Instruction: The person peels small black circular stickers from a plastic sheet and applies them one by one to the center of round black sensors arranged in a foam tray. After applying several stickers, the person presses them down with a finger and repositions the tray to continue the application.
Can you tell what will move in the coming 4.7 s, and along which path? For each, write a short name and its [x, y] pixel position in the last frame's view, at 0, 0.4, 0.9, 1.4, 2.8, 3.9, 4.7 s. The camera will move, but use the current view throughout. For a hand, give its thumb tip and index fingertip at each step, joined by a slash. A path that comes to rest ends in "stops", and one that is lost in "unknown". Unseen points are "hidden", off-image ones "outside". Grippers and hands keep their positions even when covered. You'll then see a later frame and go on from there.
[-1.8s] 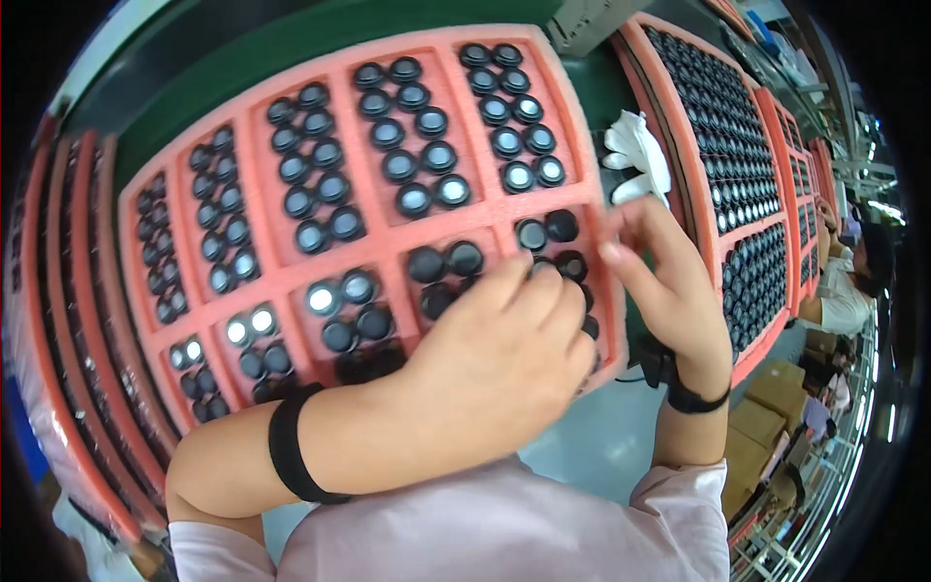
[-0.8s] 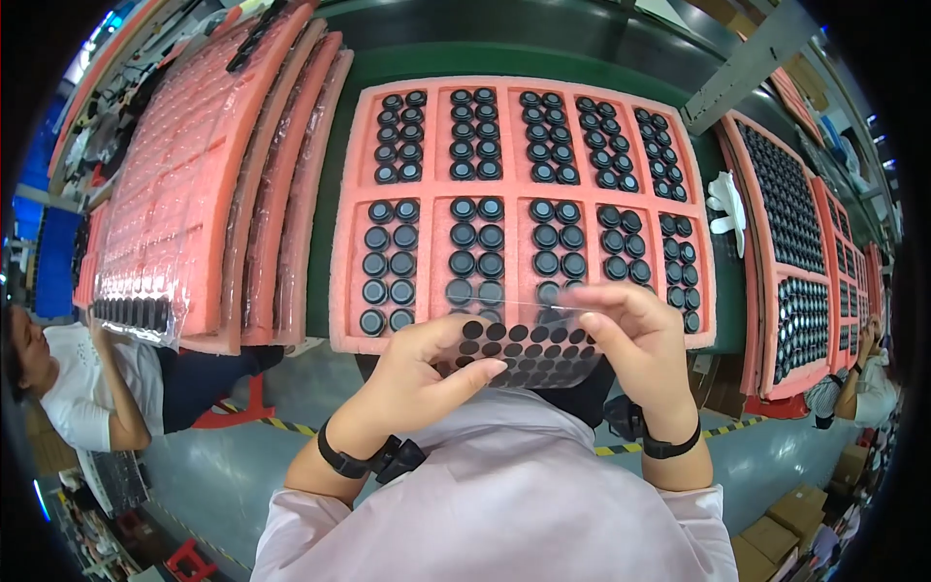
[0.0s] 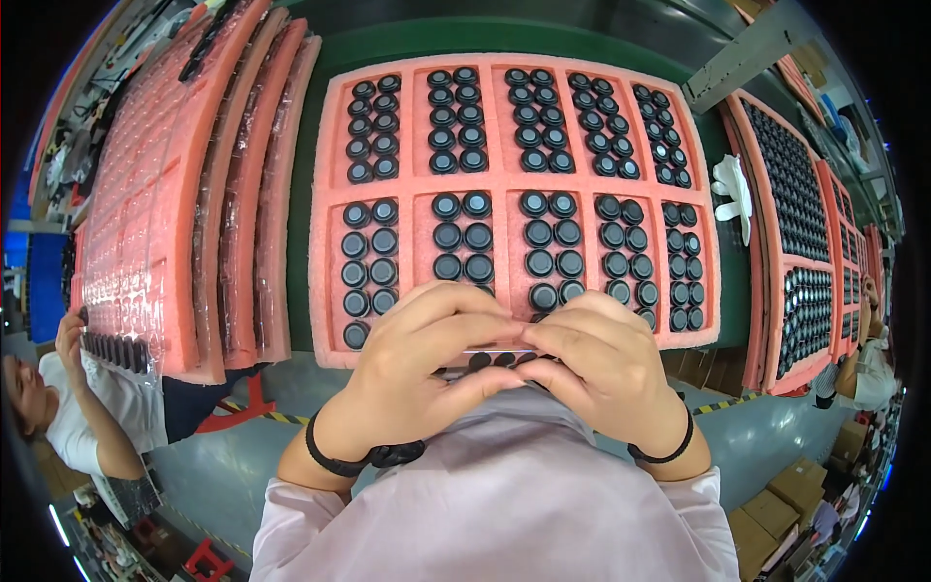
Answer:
clear plastic sheet of black dot stickers: [498, 361] [525, 372] [553, 365] [602, 351] [682, 372] [687, 318] [689, 318]
small black round sticker: hidden hidden hidden hidden [713, 259] [692, 244] [690, 246]
left hand: [508, 360]/[500, 308] [516, 386]/[521, 356] [523, 378]/[525, 343] [575, 378]/[580, 333] [641, 389]/[665, 346] [659, 306]/[652, 299] [659, 307]/[655, 299]
right hand: [523, 370]/[527, 328] [538, 376]/[551, 352] [600, 377]/[615, 358] [615, 369]/[635, 342] [710, 268]/[716, 267] [690, 267]/[695, 264] [688, 266]/[697, 263]

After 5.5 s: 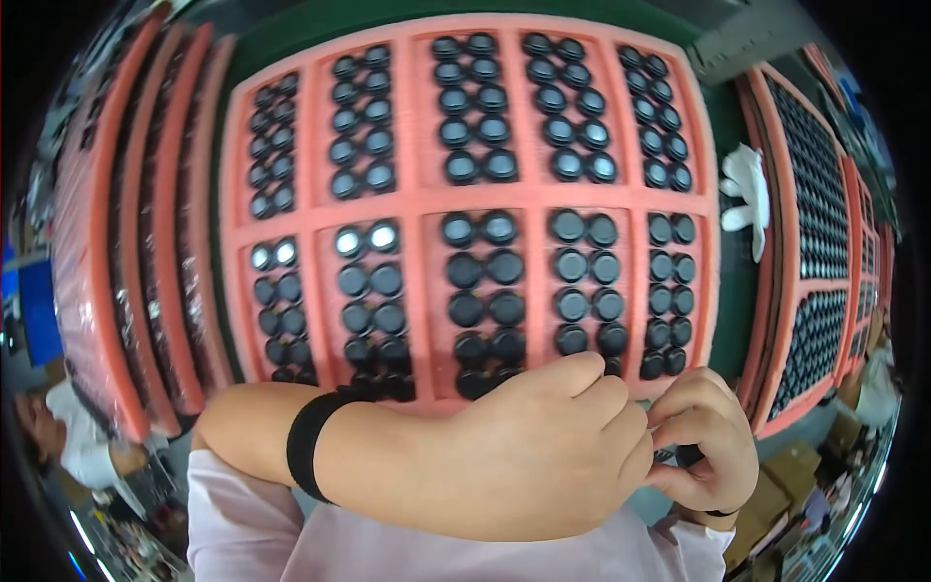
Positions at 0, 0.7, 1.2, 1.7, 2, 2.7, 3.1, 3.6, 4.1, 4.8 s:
clear plastic sheet of black dot stickers: [665, 455] [345, 446] [296, 410] [299, 407] [299, 406] [288, 383] [318, 367] [342, 366] [337, 365] [334, 364]
left hand: [583, 470]/[596, 445] [327, 447]/[313, 419] [292, 402]/[265, 371] [307, 394]/[266, 358] [303, 387]/[264, 354] [293, 365]/[265, 330] [315, 355]/[294, 326] [332, 366]/[308, 340] [328, 362]/[304, 335] [327, 358]/[304, 335]
right hand: [622, 490]/[649, 447] [370, 441]/[337, 411] [305, 395]/[273, 370] [305, 374]/[272, 360] [306, 371]/[275, 356] [285, 331]/[257, 323] [298, 238]/[298, 230] [300, 240]/[296, 234] [299, 242]/[293, 234] [304, 232]/[298, 225]

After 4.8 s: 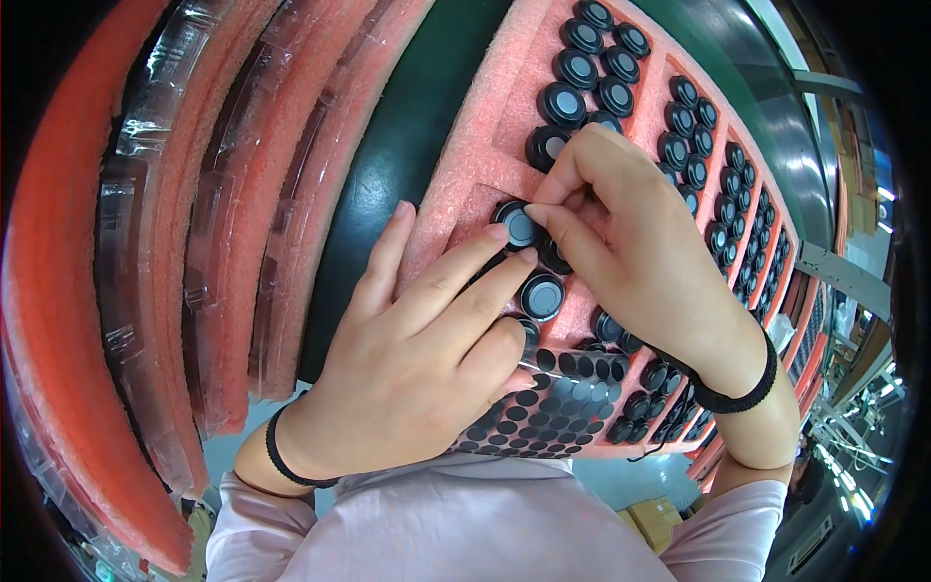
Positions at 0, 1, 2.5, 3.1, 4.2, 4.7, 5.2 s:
clear plastic sheet of black dot stickers: [553, 404] [564, 427] [577, 411] [578, 412] [620, 441] [615, 410] [602, 433]
small black round sticker: [519, 227] [502, 218] stops
left hand: [518, 386]/[485, 343] [557, 413]/[534, 366] [544, 389]/[515, 359] [551, 389]/[516, 358] [604, 435]/[598, 404] [594, 385]/[581, 360] [563, 400]/[571, 379]
right hand: [550, 211]/[558, 202] [578, 399]/[598, 371] [579, 239]/[584, 227] [582, 230]/[591, 219] [619, 440]/[659, 417] [655, 398]/[674, 387] [633, 274]/[645, 269]

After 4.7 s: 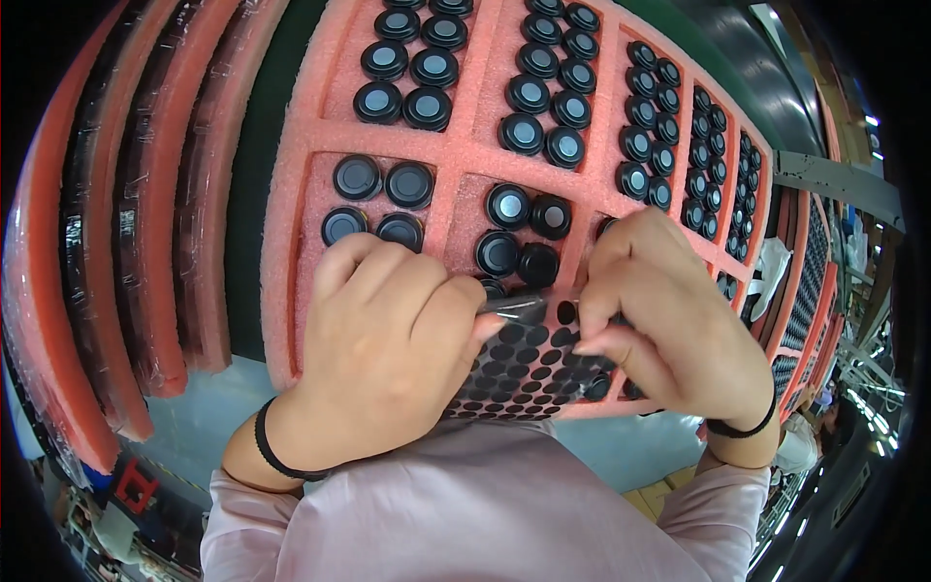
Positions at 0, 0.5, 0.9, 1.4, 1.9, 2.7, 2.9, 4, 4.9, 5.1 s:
clear plastic sheet of black dot stickers: [527, 356] [536, 390] [535, 392] [535, 391] [540, 390] [561, 396] [559, 394] [551, 347] [561, 383] [563, 382]
small black round sticker: hidden hidden hidden hidden hidden hidden hidden [587, 313] [552, 214] [550, 214]
left hand: [494, 330]/[469, 302] [489, 357]/[483, 330] [488, 357]/[482, 333] [488, 356]/[479, 331] [508, 366]/[483, 332] [524, 393]/[498, 367] unknown
right hand: [579, 338]/[596, 319] [532, 202]/[544, 194] [529, 198]/[542, 194] [527, 197]/[538, 189] [575, 338]/[590, 312] [579, 386]/[616, 360] [581, 388]/[616, 360] [586, 334]/[613, 290] [566, 213]/[576, 202] [565, 210]/[574, 202]

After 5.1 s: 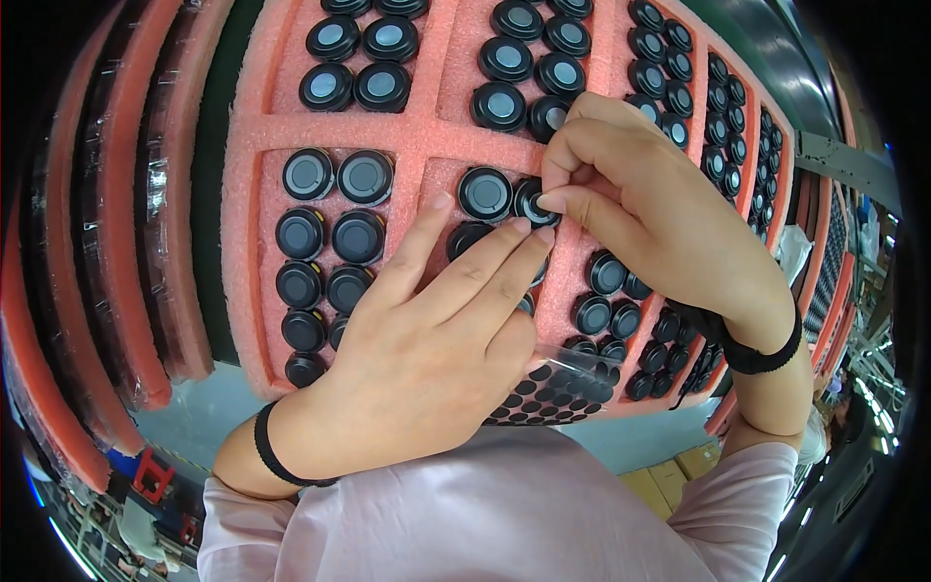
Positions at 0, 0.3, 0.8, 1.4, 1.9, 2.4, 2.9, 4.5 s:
clear plastic sheet of black dot stickers: [556, 387] [556, 387] [559, 386] [576, 402] [624, 392] [626, 385] [625, 381] hidden
left hand: [502, 368]/[487, 341] [500, 364]/[488, 339] [502, 360]/[490, 337] [528, 396]/[489, 356] [570, 406]/[587, 355] [585, 390]/[601, 342] [575, 381]/[596, 327] unknown
right hand: [558, 193]/[569, 184] [560, 190]/[568, 181] [557, 186]/[565, 175] [611, 411]/[624, 358] [627, 407]/[651, 361] [645, 379]/[672, 357] [647, 364]/[679, 350] [619, 218]/[630, 212]

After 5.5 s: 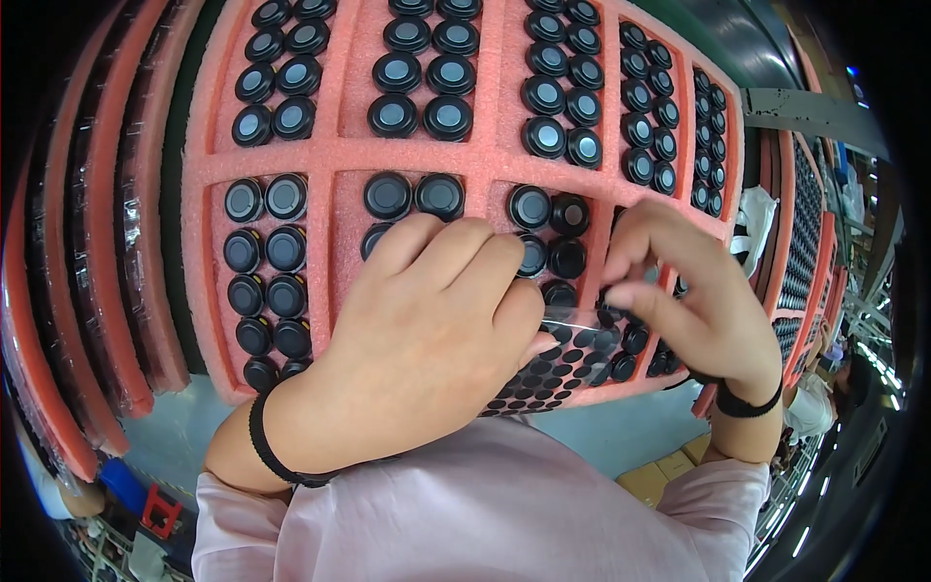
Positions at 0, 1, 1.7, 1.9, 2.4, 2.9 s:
clear plastic sheet of black dot stickers: [561, 361] [552, 356] [584, 366] [603, 376] [583, 368] [585, 367]
small black round sticker: hidden hidden [616, 269] [584, 218] [568, 216] [565, 216]
left hand: [511, 356]/[506, 313] [522, 351]/[514, 310] [524, 370]/[519, 326] [537, 389]/[538, 342] [537, 362]/[535, 324] [541, 361]/[535, 324]
right hand: [608, 287]/[623, 267] [601, 329]/[627, 310] [623, 269]/[642, 253] [598, 228]/[611, 216] [586, 217]/[592, 207] [586, 214]/[592, 205]

